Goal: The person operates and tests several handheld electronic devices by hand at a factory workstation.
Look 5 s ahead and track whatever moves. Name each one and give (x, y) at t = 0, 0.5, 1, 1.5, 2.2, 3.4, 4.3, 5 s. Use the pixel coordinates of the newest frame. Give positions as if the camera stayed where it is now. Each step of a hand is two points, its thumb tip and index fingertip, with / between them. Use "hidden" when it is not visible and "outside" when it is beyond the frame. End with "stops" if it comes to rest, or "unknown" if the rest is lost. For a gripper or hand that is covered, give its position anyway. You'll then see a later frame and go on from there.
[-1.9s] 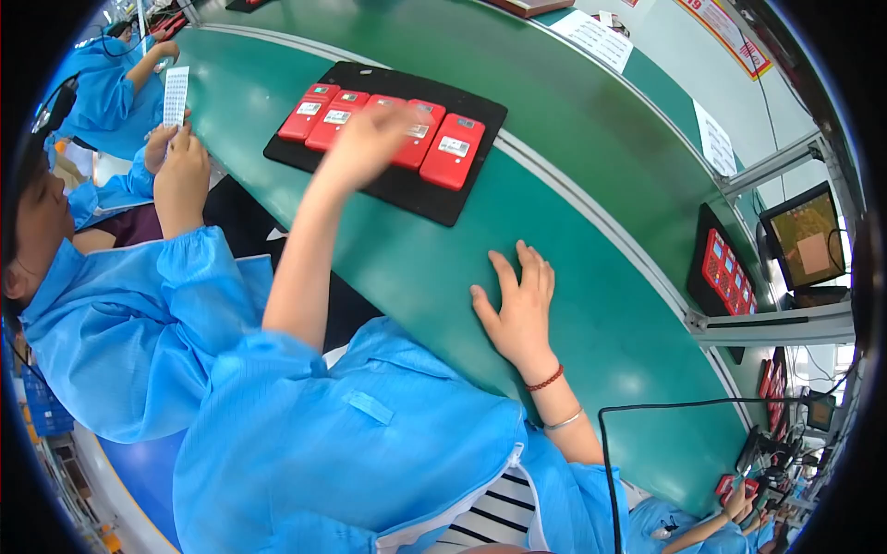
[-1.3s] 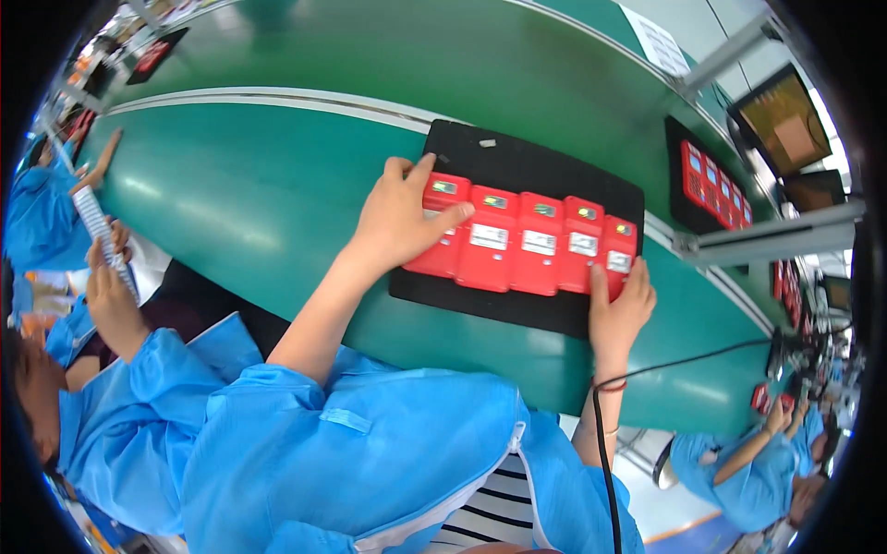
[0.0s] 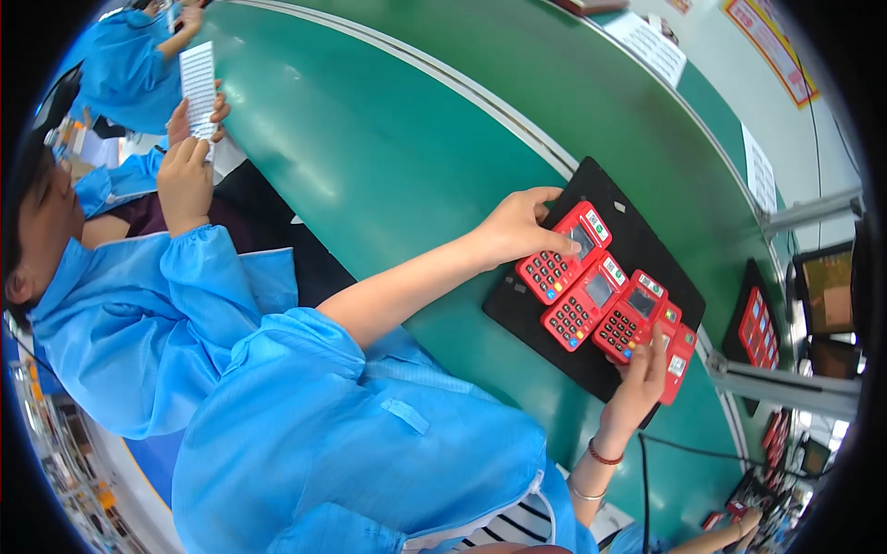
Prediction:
red payment terminal: (564, 252) (548, 221) (542, 221) (551, 222) stops
red payment terminal: (629, 316) (614, 291) stops
red payment terminal: (663, 330) (660, 319) (646, 313) stops
red payment terminal: (676, 364) (672, 354) (668, 344) (662, 338) (671, 336) stops
left hand: (578, 249)/(565, 200) (549, 272)/(552, 211) (532, 275)/(542, 217) (531, 279)/(548, 227) (529, 272)/(556, 251) (521, 302)/(567, 251) (531, 308)/(564, 255) (528, 297)/(567, 249)
right hand: (636, 347)/(653, 325) (648, 344)/(669, 327) (655, 360)/(675, 347) (641, 372)/(668, 359) (641, 372)/(658, 346) (593, 354)/(636, 323) (592, 354)/(632, 323) (719, 323)/(718, 316)

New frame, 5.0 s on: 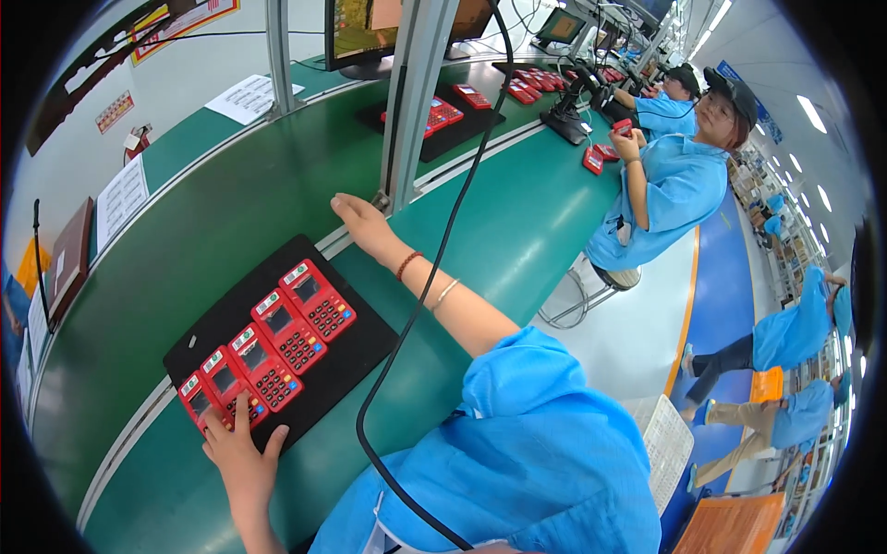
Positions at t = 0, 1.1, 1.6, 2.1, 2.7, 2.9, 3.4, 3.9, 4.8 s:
left hand: (277, 437)/(236, 397) (287, 421)/(250, 389) (294, 416)/(257, 383) (290, 415)/(253, 384) (287, 425)/(249, 393) (293, 450)/(254, 419) (290, 419)/(253, 390) stops
right hand: (332, 203)/(335, 196) (348, 369)/(322, 312) (349, 359)/(322, 311) (345, 360)/(313, 312) (317, 389)/(289, 351) (315, 385)/(290, 356) (308, 379)/(284, 348) stops

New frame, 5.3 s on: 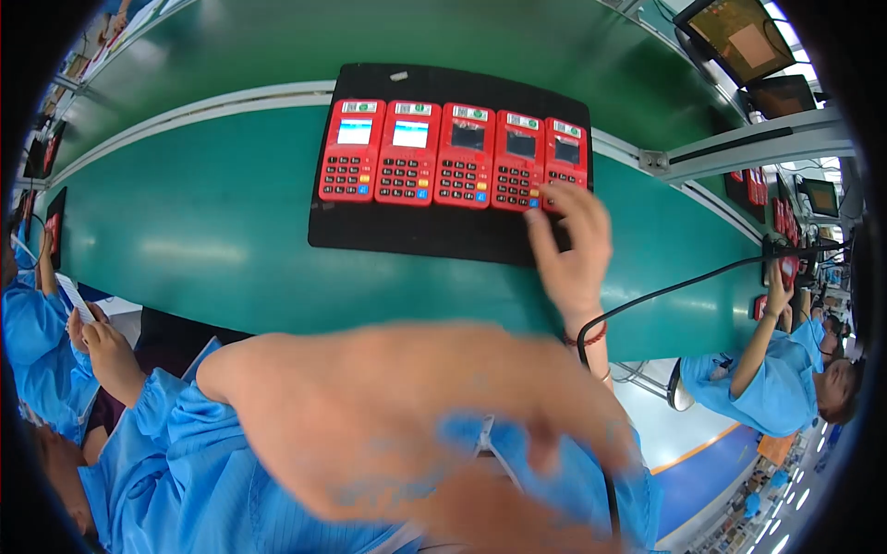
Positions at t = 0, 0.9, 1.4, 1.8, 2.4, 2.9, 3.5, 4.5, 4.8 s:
red payment terminal: (352, 150) (352, 150) (352, 150) (352, 150) (384, 71) (343, 164) (358, 158) stops
red payment terminal: (565, 165) (565, 165) (565, 165) (565, 165) (541, 209) (561, 170) (575, 167) stops
left hand: (507, 494)/(581, 495) (425, 172)/(425, 138) (321, 133)/(322, 123) (313, 127)/(313, 118) (392, 51)/(396, 30) (321, 147)/(314, 117) (366, 177)/(344, 133) (376, 179)/(354, 132) (356, 180)/(336, 140)
right hand: (533, 218)/(546, 192) (569, 212)/(587, 187) (556, 206)/(578, 183) (553, 199)/(576, 175) (512, 269)/(542, 240) (557, 183)/(578, 174) (512, 221)/(525, 184) (489, 220)/(495, 187) (471, 223)/(482, 191)

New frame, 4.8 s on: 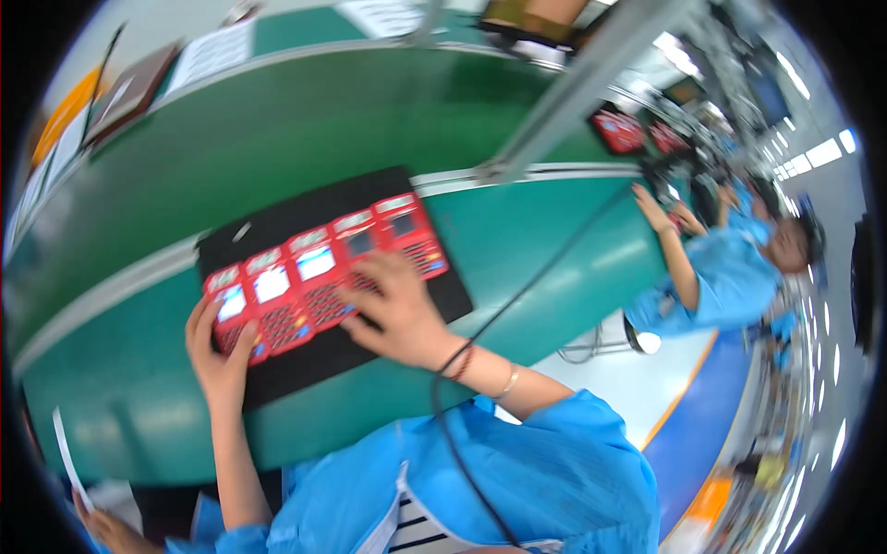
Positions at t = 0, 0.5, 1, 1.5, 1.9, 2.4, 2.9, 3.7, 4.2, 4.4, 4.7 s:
left hand: (248, 328)/(218, 301) (255, 323)/(225, 296) (258, 327)/(226, 299) (266, 329)/(232, 296) (266, 322)/(228, 293) (241, 320)/(219, 300) (264, 352)/(223, 303) (258, 338)/(223, 297) (260, 345)/(225, 306) (260, 341)/(229, 308) (258, 334)/(226, 304)
right hand: (351, 324)/(345, 295) (437, 278)/(440, 246) (419, 303)/(413, 250) (416, 316)/(409, 256) (422, 315)/(411, 254) (407, 318)/(403, 257) (343, 351)/(322, 327) (334, 352)/(312, 326) (378, 334)/(358, 309) (377, 337)/(359, 314) (365, 337)/(347, 293)

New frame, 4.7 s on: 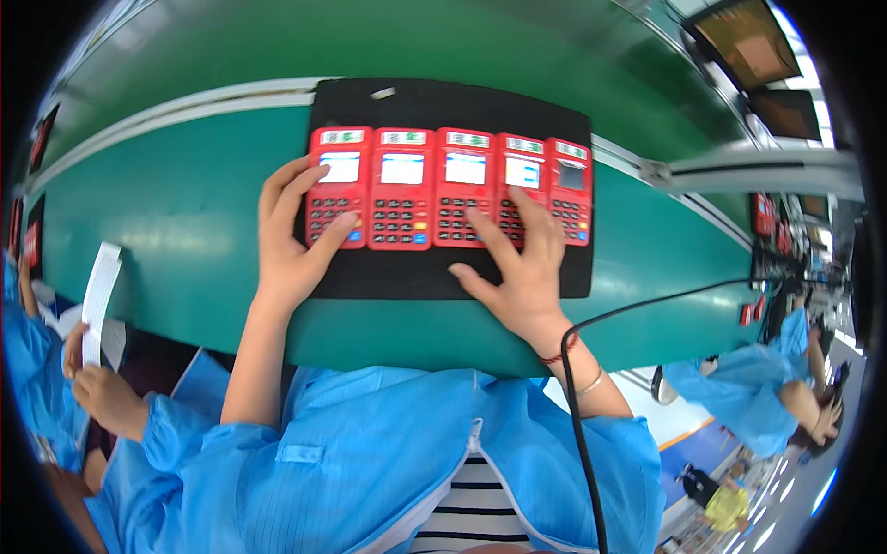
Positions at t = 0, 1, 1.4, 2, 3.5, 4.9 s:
left hand: (346, 219)/(322, 172) (468, 259)/(487, 227) (499, 279)/(523, 247) (531, 269)/(552, 234) (539, 252)/(556, 227) (522, 260)/(543, 229)
right hand: (463, 270)/(471, 219) (559, 235)/(576, 210) (555, 231)/(572, 210) (570, 225)/(584, 205) (580, 211)/(591, 195) (561, 218)/(572, 201)

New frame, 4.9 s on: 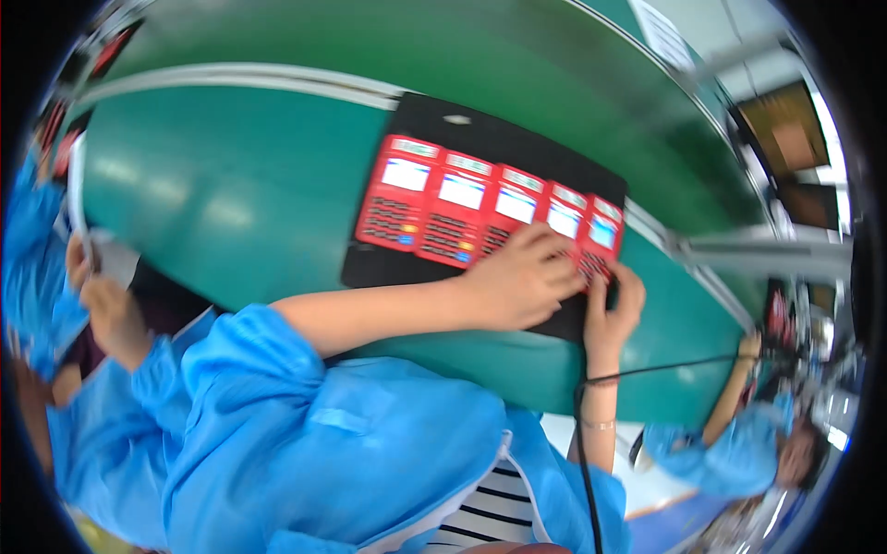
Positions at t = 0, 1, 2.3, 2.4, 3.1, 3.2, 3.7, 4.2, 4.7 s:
left hand: (551, 307)/(578, 284) (533, 317)/(554, 301) (538, 317)/(567, 282) (539, 316)/(567, 282) (540, 315)/(555, 298) (538, 312)/(556, 297) (536, 310)/(555, 299) (535, 313)/(547, 307) (534, 312)/(544, 308)

